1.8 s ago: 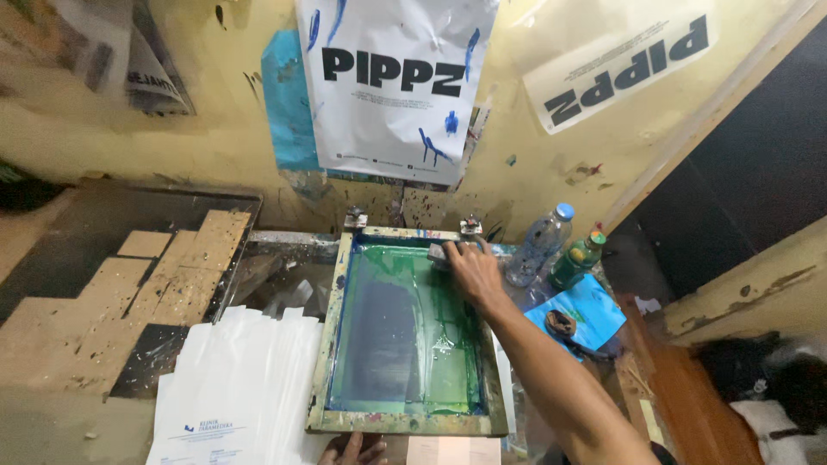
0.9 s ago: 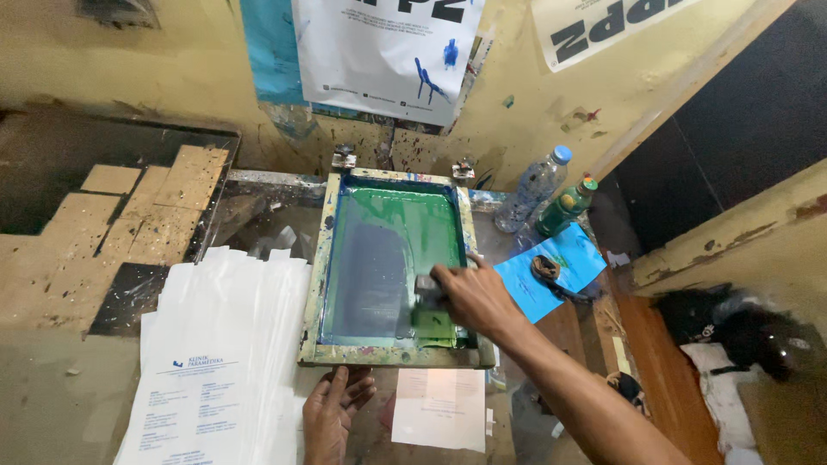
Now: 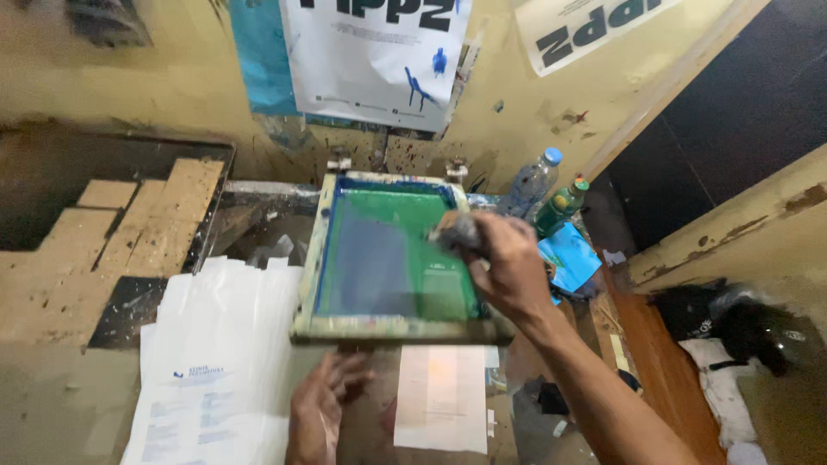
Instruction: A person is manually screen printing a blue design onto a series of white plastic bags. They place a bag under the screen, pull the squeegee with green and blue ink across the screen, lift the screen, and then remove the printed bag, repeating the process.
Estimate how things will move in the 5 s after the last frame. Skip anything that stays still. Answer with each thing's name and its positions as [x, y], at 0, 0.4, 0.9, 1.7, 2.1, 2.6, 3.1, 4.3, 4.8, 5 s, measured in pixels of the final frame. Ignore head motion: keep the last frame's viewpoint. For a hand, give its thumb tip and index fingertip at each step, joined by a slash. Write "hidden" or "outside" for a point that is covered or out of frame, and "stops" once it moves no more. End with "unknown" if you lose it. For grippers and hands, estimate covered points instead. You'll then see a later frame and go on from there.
wooden squeegee: [456, 234] [475, 71] [480, 66] [475, 71] [459, 67] [473, 70] [479, 61] [480, 58] [478, 102] [449, 248]
hinged wooden printing screen: [394, 258] [416, 160] [416, 160] [416, 160] [416, 160] [416, 160] [416, 160] [416, 160] [419, 184] [395, 258]
white plastic bag: [441, 391] [441, 391] [277, 356] outside hidden hidden hidden hidden hidden hidden
white plastic bag: [204, 377] [204, 377] [204, 377] [215, 394] [434, 348] [446, 357] [457, 352] [463, 353] [472, 392] [472, 392]
left hand: [325, 358]/[356, 353] [425, 301]/[420, 268] [163, 372]/[175, 369] [185, 398]/[220, 374] [482, 402]/[474, 359] [416, 384]/[425, 344] [419, 375]/[424, 334] [420, 377]/[422, 333] [379, 314]/[390, 269] [357, 326]/[388, 327]
right hand: [466, 258]/[463, 225] [478, 99]/[492, 58] [490, 91]/[502, 65] [501, 110]/[507, 69] [475, 100]/[480, 52] [480, 104]/[490, 64] [483, 92]/[497, 53] [483, 90]/[497, 52] [489, 124]/[491, 100] [468, 258]/[473, 237]

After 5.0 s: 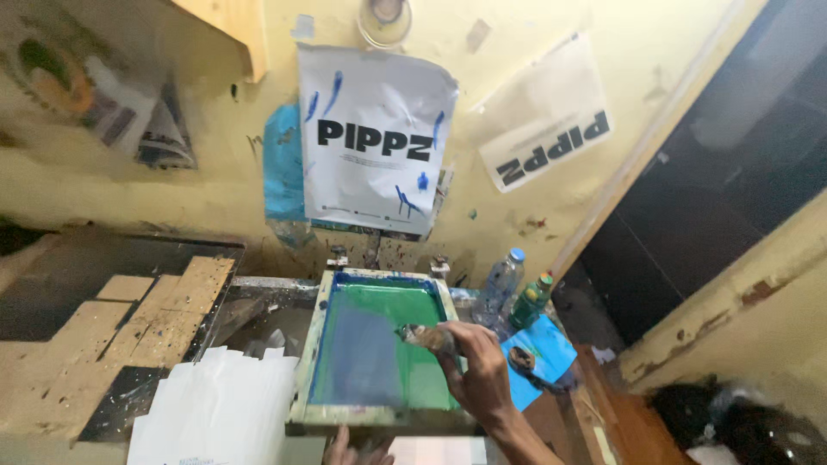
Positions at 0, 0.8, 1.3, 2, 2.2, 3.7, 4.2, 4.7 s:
wooden squeegee: [426, 337] [410, 320] [420, 412] [411, 422] [411, 379] [441, 203] [432, 211] [445, 211]
hinged wooden printing screen: [381, 349] [378, 373] [382, 365] [382, 362] [385, 363] [413, 276] stops
white plastic bag: [207, 424] [207, 424] [207, 424] [207, 424] [207, 424] [207, 424] [247, 424] [284, 425]
left hand: [342, 415]/[371, 420] outside outside outside outside unknown
right hand: [443, 346]/[446, 328] [423, 335]/[416, 317] [440, 424]/[425, 400] [432, 438]/[419, 412] [434, 387]/[415, 375] [448, 231]/[452, 201] [440, 239]/[442, 206] [451, 235]/[454, 206]

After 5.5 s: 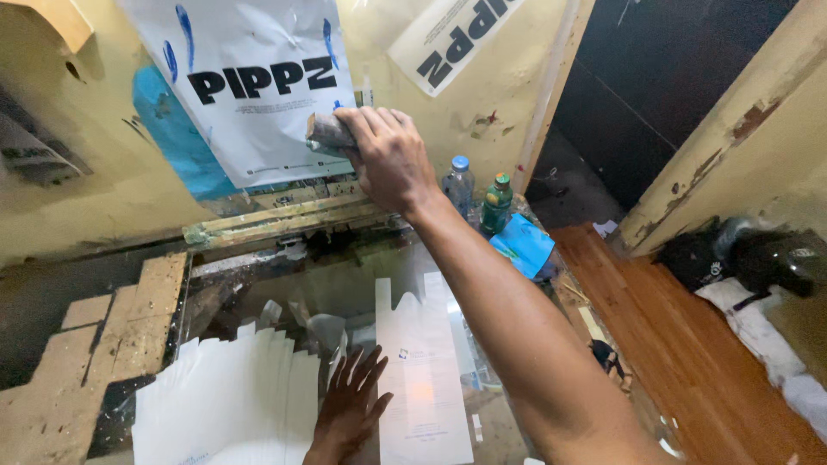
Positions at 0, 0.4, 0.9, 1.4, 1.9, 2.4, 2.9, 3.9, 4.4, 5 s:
wooden squeegee: [331, 133] [329, 124] [329, 124] [390, 240] [378, 278] [381, 326] [393, 332] [335, 112] [345, 126] [355, 142]
hinged wooden printing screen: [295, 222] [295, 222] [295, 222] [330, 305] [337, 301] [306, 295] [308, 311] [298, 225] stops
white plastic bag: [421, 375] [420, 369] [418, 369] [401, 414] [401, 414] [401, 414] [401, 414] [401, 414] outside outside
white plastic bag: [207, 413] [207, 413] [207, 413] [207, 413] [207, 413] [207, 413] [207, 413] [207, 413] [207, 413] outside
left hand: [390, 398]/[387, 362] [391, 397]/[386, 359] [387, 392]/[380, 354] [323, 395]/[340, 401] [336, 416]/[342, 426] [327, 417]/[335, 415] [327, 412]/[342, 424] [389, 325]/[384, 305] outside outside/[228, 439]
right hand: [351, 158]/[338, 124] [352, 152]/[340, 117] [352, 152]/[341, 118] [396, 261]/[400, 233] [396, 288]/[381, 271] [410, 346]/[398, 323] [404, 342]/[397, 318] [362, 142]/[346, 106] [366, 145]/[358, 116] [378, 162]/[365, 132]

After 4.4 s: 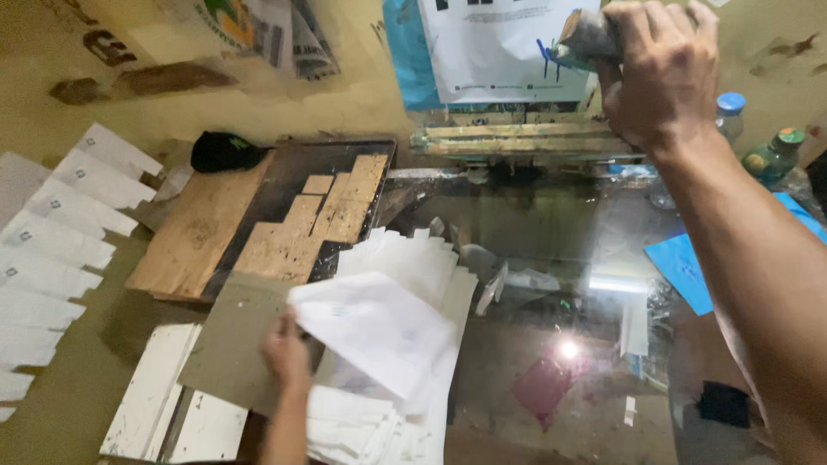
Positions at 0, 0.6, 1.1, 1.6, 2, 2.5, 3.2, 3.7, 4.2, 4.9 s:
wooden squeegee: [588, 39] [595, 60] [579, 44] [583, 40] [585, 39] [589, 37] [588, 35] [555, 190] [567, 201] [556, 300]
hinged wooden printing screen: [523, 142] [523, 142] [523, 142] [523, 142] [523, 142] [523, 142] [523, 142] [499, 202] [523, 246] [506, 240]
white plastic bag: [375, 333] [230, 323] hidden hidden hidden hidden hidden hidden hidden hidden
white plastic bag: [375, 413] [375, 331] [554, 336] [578, 347] [579, 335] [584, 335] [583, 333] [545, 348] stops
left hand: [291, 315]/[299, 318] [390, 350]/[393, 318] [586, 363]/[588, 330] [541, 358]/[545, 314] [542, 355]/[544, 307] [543, 352]/[546, 307] [544, 351]/[546, 306] [451, 278]/[481, 276] [479, 339]/[492, 349] [477, 336]/[490, 349]
right hand: [605, 66]/[610, 26] [613, 88]/[613, 47] [598, 78]/[595, 36] [600, 75]/[597, 28] [604, 70]/[602, 28] [600, 67]/[604, 26] [600, 70]/[604, 25] [586, 196]/[585, 176] [586, 215]/[572, 200] [579, 306]/[562, 287]

